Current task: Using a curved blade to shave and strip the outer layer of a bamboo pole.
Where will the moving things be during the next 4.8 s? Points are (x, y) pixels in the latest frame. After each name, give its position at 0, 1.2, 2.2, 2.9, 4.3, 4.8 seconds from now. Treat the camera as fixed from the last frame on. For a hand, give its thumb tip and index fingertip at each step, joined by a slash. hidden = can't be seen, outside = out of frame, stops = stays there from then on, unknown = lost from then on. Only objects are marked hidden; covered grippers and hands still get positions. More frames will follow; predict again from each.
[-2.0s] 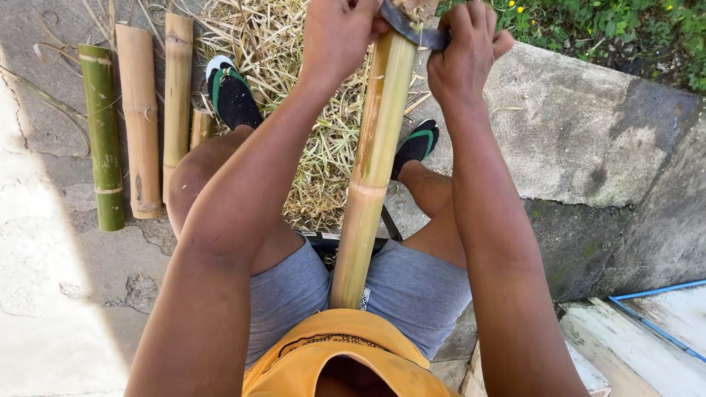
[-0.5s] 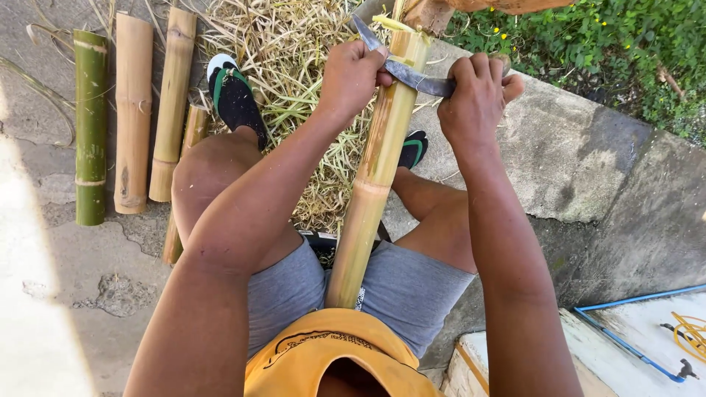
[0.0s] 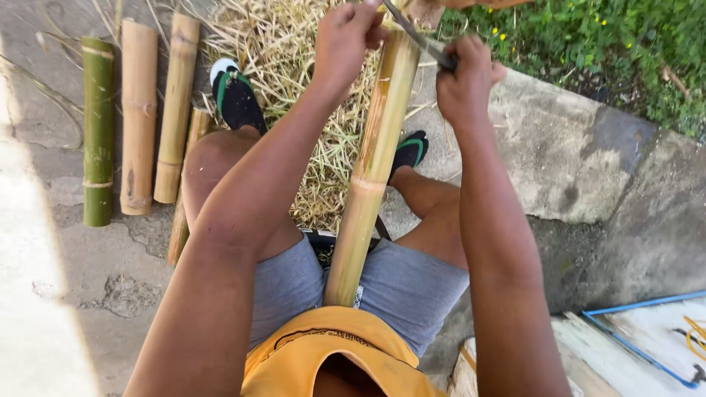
curved blade knife: (425, 42) (429, 146) (443, 53) (410, 147) (427, 110) (403, 185)
long bamboo pole: (373, 163) (387, 193) (390, 188) stops
left hand: (369, 7)/(376, 21) (400, 206)/(363, 158) (423, 28)/(414, 20) (383, 135)/(371, 138) (406, 89)/(393, 91) (377, 181)/(365, 181)
right hand: (451, 65)/(449, 58) (449, 173)/(429, 185) (455, 64)/(441, 87) (418, 156)/(410, 169) (429, 117)/(422, 132) (408, 192)/(405, 199)

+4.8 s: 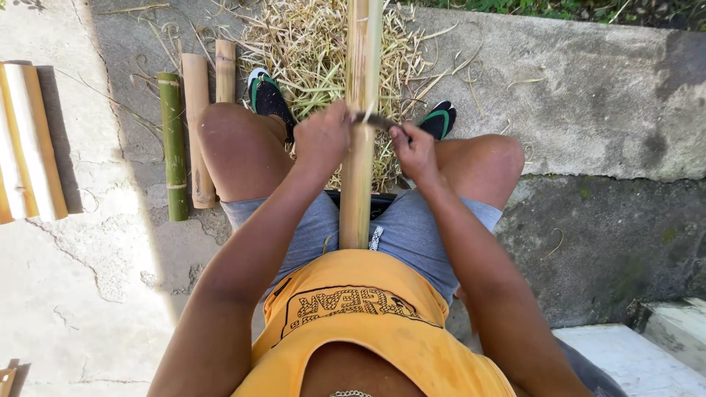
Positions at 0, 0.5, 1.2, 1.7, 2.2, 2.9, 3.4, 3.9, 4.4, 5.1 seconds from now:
curved blade knife: (383, 122) (388, 41) (390, 27) (387, 113) (389, 77) (395, 29) (385, 121) (380, 74) (377, 34) (378, 11)
left hand: (350, 117)/(341, 120) (351, 22)/(346, 29) (357, 10)/(350, 14) (352, 103)/(345, 109) (358, 61)/(351, 65) (362, 14)/(356, 16) (350, 112)/(345, 115) (336, 39)/(331, 63) (339, 6)/(347, 21) outside
right hand: (391, 131)/(397, 144) (398, 48)/(403, 68) (399, 34)/(409, 55) (396, 120)/(405, 135) (400, 84)/(404, 103) (404, 38)/(412, 59) (394, 129)/(401, 142) (409, 102)/(403, 68) (416, 41)/(408, 30) (418, 19)/(409, 11)

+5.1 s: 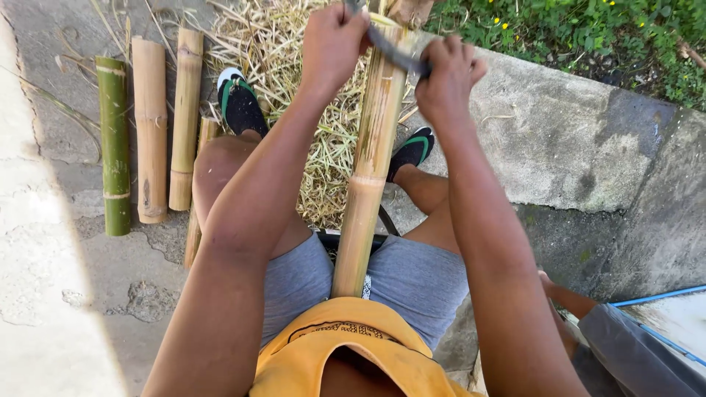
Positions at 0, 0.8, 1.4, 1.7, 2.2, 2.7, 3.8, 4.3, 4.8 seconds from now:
curved blade knife: (397, 55) (401, 34) (411, 24) (435, 67) (425, 106) (421, 22) (395, 147) (400, 94) (392, 115)
left hand: (366, 11)/(367, 30) outside/(366, 9) (375, 19)/(362, 24) (386, 145)/(368, 101) (392, 149)/(354, 140) outside (368, 140)/(358, 139) (371, 80)/(359, 79) (349, 7)/(342, 14)
right hand: (433, 67)/(427, 59) (436, 49)/(428, 45) (436, 49)/(429, 39) (441, 105)/(442, 90) (440, 131)/(426, 146) (426, 34)/(419, 55) (396, 153)/(390, 163) (404, 104)/(401, 117) (411, 32)/(404, 40)

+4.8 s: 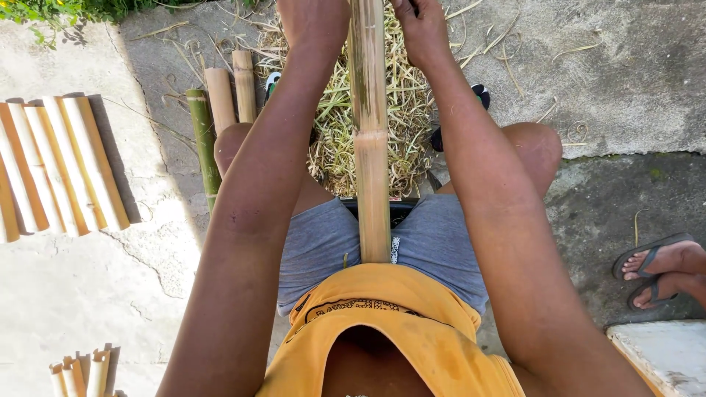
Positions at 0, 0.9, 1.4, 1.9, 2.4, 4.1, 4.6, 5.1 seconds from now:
curved blade knife: (393, 81) (387, 119) (383, 32) (386, 66) (389, 102) hidden (388, 51) (386, 96)
left hand: outside/(329, 6) (357, 120)/(346, 123) (339, 28)/(335, 27) unknown
right hand: outside/(396, 7) (396, 127)/(403, 139) (393, 41)/(400, 59) outside/(401, 15) (400, 108)/(408, 117) unknown

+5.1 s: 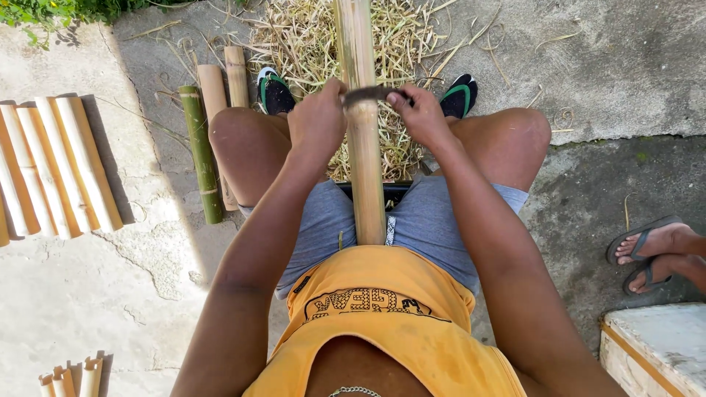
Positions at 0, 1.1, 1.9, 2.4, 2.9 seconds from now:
curved blade knife: (376, 93) (377, 153) (383, 80) hidden hidden
left hand: (340, 96)/(339, 93) (345, 165)/(344, 162) (339, 84)/(340, 87) unknown
right hand: (388, 96)/(397, 107) (391, 147)/(397, 152) (396, 85)/(407, 95) unknown

